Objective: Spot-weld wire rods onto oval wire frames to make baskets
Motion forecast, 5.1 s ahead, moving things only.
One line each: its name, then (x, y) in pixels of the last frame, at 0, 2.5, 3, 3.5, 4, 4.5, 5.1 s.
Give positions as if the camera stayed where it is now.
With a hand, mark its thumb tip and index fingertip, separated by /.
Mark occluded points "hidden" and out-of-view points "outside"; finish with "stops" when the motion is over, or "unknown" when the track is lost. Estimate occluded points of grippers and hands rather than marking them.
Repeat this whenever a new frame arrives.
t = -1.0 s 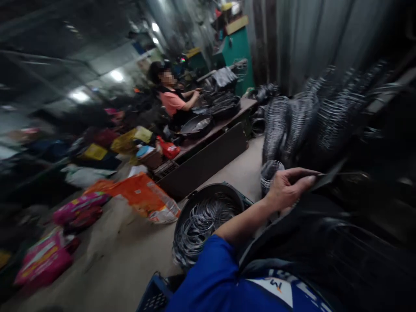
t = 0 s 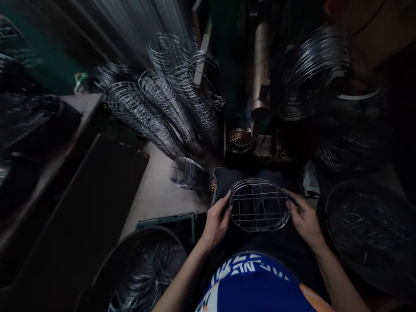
oval wire grid basket: (259, 206) hidden (271, 184) (263, 175) (251, 164) (251, 157) (248, 151)
bunch of short wire rods: hidden (350, 236) (353, 229) (303, 183) (263, 164) (262, 157) (260, 148)
right hand: (288, 203)/(283, 191) (340, 230)/(341, 230) (345, 219)/(345, 226) (305, 186)/(297, 181) (262, 174)/(250, 169) (262, 165)/(251, 163) (260, 157)/(250, 155)

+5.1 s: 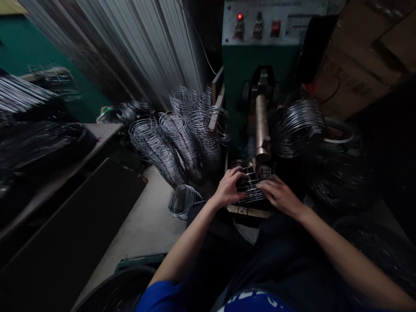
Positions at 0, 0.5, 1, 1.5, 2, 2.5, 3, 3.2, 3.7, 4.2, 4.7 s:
oval wire grid basket: (252, 185) (251, 181) (250, 174) (247, 172) (254, 189) (257, 187) (259, 181) (258, 180) (256, 171) (253, 172) (253, 190)
bunch of short wire rods: (262, 183) (264, 177) (269, 171) (280, 190) (268, 196) (264, 188) (264, 183) (264, 180) (281, 184) (271, 189) (261, 191)
left hand: (244, 193)/(247, 179) (245, 187)/(246, 174) (244, 177)/(244, 165) (234, 185)/(225, 174) (246, 199)/(241, 184) (250, 197)/(246, 182) (252, 193)/(246, 178) (252, 188)/(246, 174) (247, 177)/(242, 164) (241, 186)/(233, 176) (250, 200)/(249, 184)
right hand: (263, 191)/(254, 188) (261, 182)/(257, 182) (265, 175)/(268, 172) (277, 190)/(280, 190) (267, 199)/(261, 197) (269, 196)/(253, 189) (266, 191)/(254, 186) (265, 187)/(253, 181) (274, 187)/(278, 180) (272, 195)/(267, 189) (260, 198)/(250, 192)

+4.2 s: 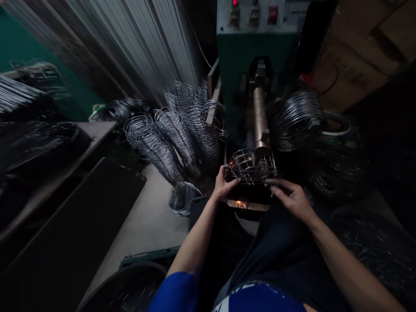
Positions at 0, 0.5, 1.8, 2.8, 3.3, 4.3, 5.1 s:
oval wire grid basket: (252, 166) (253, 185) (255, 171) (251, 178) (248, 183) (253, 179) (251, 169)
bunch of short wire rods: (270, 182) (261, 184) (268, 168) (284, 183) (266, 188) (264, 179) (266, 170)
left hand: (241, 181)/(232, 171) (249, 194)/(249, 178) (250, 173)/(247, 160) unknown
right hand: (272, 189)/(267, 183) (260, 192)/(250, 186) (263, 174)/(264, 166) (285, 187)/(287, 190) (264, 191)/(261, 192) (263, 185)/(253, 181) (263, 174)/(262, 171)

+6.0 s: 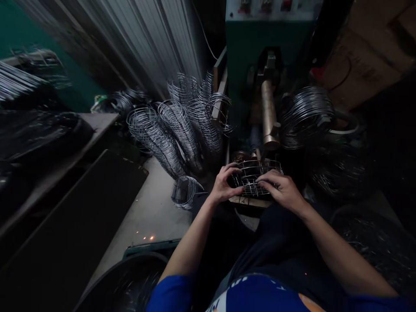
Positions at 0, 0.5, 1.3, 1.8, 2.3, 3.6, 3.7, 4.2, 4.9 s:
oval wire grid basket: (256, 178) (262, 177) (261, 169) (260, 163) (259, 162) (261, 183) (262, 182) (262, 177) (261, 170)
bunch of short wire rods: (263, 179) (266, 178) (269, 170) hidden hidden hidden hidden hidden hidden
left hand: (245, 188)/(241, 173) (253, 186)/(251, 171) (255, 177)/(250, 164) (253, 167)/(248, 155) (248, 176)/(232, 155) (264, 196)/(251, 160) (263, 196)/(251, 160) (262, 188)/(250, 154) (263, 177)/(248, 143)
right hand: (261, 183)/(256, 183) (268, 185)/(258, 179) (266, 173)/(261, 170) (325, 193)/(325, 189) (338, 252)/(340, 252) (267, 193)/(260, 188) (269, 193)/(260, 186) (269, 186)/(260, 180) (267, 172)/(265, 166)

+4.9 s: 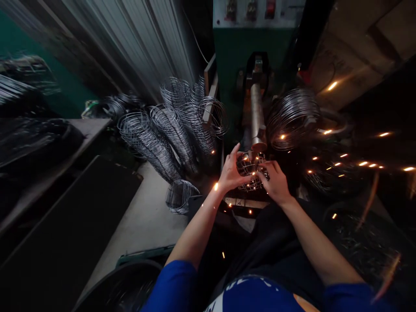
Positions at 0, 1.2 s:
left hand: (255, 178)/(239, 144) (235, 150)/(234, 157)
right hand: (258, 172)/(257, 167) (256, 146)/(260, 150)

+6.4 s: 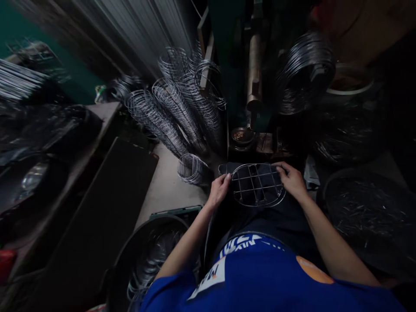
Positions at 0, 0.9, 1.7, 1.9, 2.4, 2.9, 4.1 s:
oval wire ring: (257, 185) (257, 185) (254, 189) (225, 153) (240, 172) (261, 186) (257, 186)
right hand: (278, 168)/(272, 166) (280, 176)/(274, 169) (283, 181)/(278, 173) (280, 176)/(277, 162) (260, 213)/(250, 199) (283, 170)/(275, 163) (281, 183)/(277, 172)

